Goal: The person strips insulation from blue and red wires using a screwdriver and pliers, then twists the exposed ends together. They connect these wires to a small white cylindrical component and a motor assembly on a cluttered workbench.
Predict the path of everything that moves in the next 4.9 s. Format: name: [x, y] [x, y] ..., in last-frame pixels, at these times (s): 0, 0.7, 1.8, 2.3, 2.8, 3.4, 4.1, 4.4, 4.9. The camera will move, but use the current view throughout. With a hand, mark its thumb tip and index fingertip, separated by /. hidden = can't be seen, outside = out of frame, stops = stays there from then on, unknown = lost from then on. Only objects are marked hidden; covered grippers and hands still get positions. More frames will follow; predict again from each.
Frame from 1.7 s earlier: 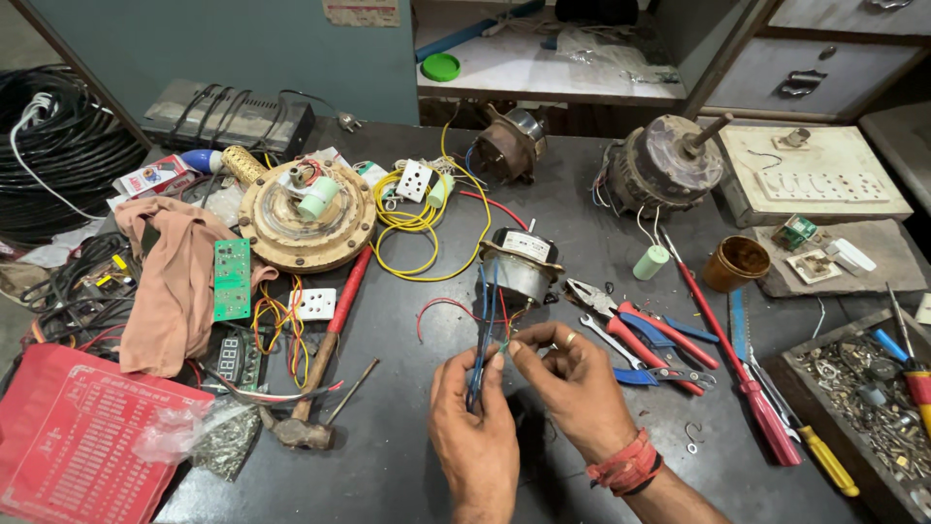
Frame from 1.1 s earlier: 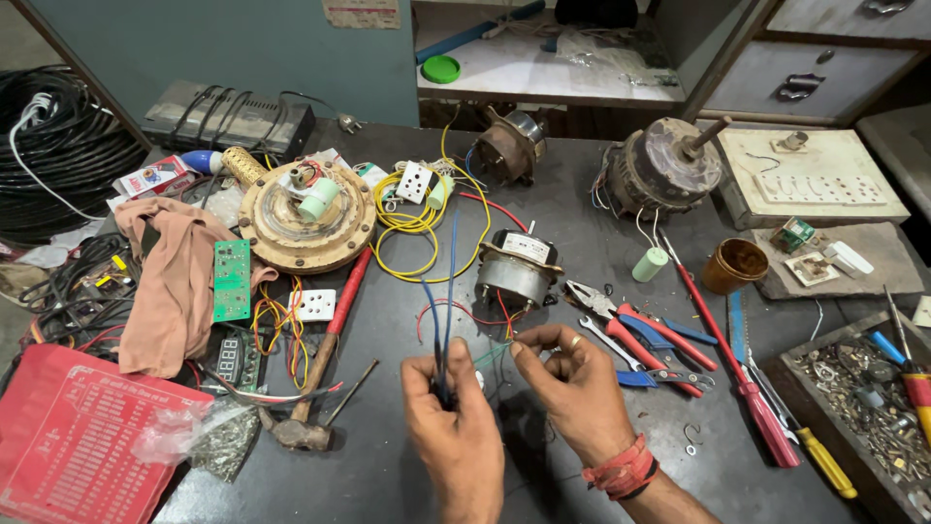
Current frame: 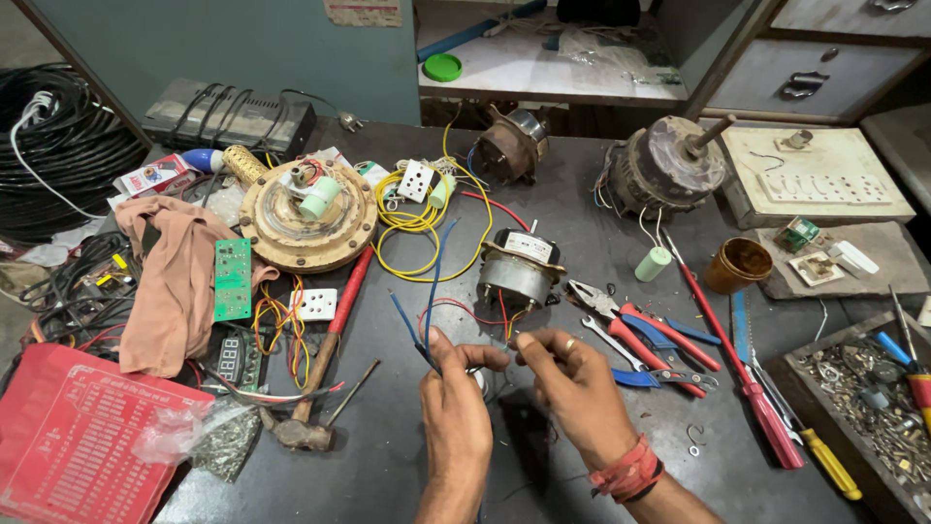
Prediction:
blue test lead wire: [423, 351] [423, 348] [469, 355] [457, 359] [456, 359] [465, 361] [482, 359] [496, 364] [504, 364]
blue test lead wire: [428, 335] [429, 334] [477, 340] [464, 347] [465, 345] [475, 349] [492, 346] [506, 351] [521, 343]
small white capacitor with green leads: [477, 380] [477, 385] [485, 379] [481, 372] [482, 371] [487, 375] [495, 379] [508, 380] [513, 373]
left hand: [432, 335]/[501, 370] [434, 334]/[501, 376] [515, 359]/[491, 340] [511, 362]/[499, 343] [511, 357]/[502, 349] [519, 362]/[511, 360] [537, 375]/[513, 340] [540, 370]/[514, 336] [562, 381]/[542, 361]
right hand: [521, 345]/[516, 351] [539, 347]/[544, 340] [537, 354]/[532, 356] [533, 356]/[527, 354] [550, 349]/[547, 326] [533, 359]/[525, 341] [579, 357]/[582, 332] [526, 402]/[519, 360] [522, 374]/[512, 361]

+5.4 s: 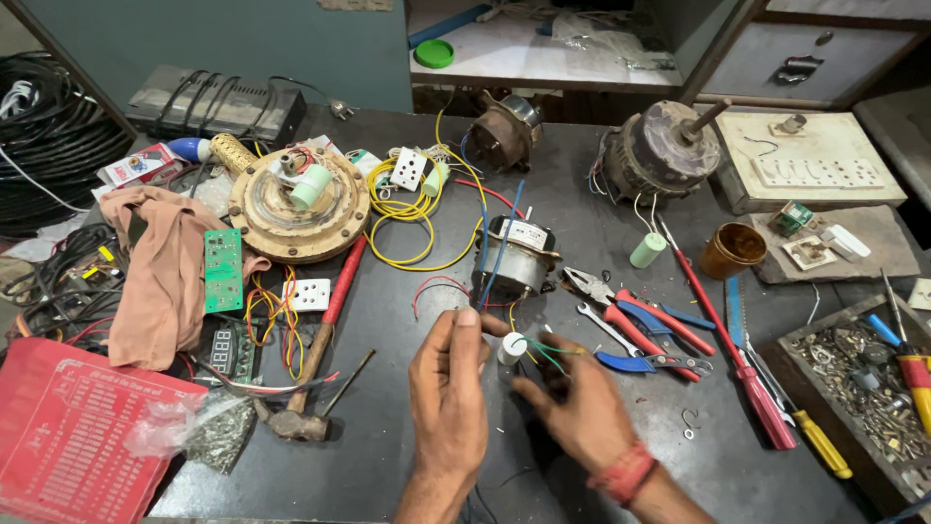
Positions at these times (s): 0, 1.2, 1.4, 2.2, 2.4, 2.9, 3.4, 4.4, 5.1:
blue test lead wire: [479, 303] [488, 317] [488, 296] [491, 409] [494, 404] [503, 403] stops
blue test lead wire: [486, 297] [604, 298] [732, 289] [664, 328] [664, 335] [672, 334] [663, 348] [628, 362] [627, 364]
left hand: [464, 317]/[500, 341] [527, 335]/[547, 336] [484, 310]/[501, 298] [491, 417]/[477, 411] [495, 412]/[478, 402] [507, 412]/[493, 401] stops
right hand: [516, 385]/[542, 339] [609, 328]/[595, 315] [738, 292]/[721, 261] [666, 327]/[660, 332] [686, 340]/[671, 343] [690, 329]/[674, 342] [671, 341]/[663, 357] [641, 352]/[636, 369] [641, 355]/[632, 372]

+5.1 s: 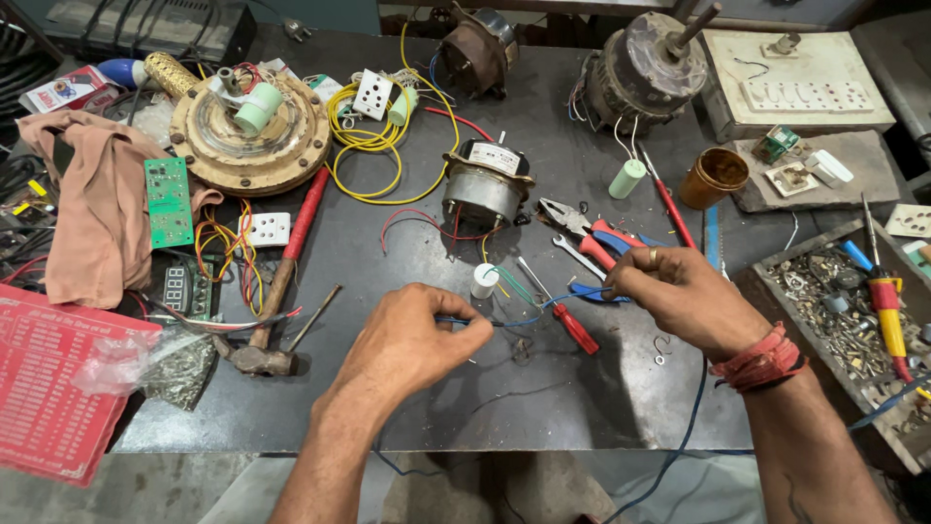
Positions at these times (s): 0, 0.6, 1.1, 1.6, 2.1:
blue test lead wire: [605, 290] [605, 289] [604, 290] [604, 289] [643, 274]
left hand: [481, 329]/[468, 322] [478, 330]/[463, 321] [479, 330]/[465, 320] [477, 329]/[464, 319] [464, 335]/[449, 327]
right hand: [619, 279]/[610, 297] [618, 278]/[610, 298] [619, 278]/[610, 296] [619, 276]/[609, 297] [656, 255]/[643, 270]

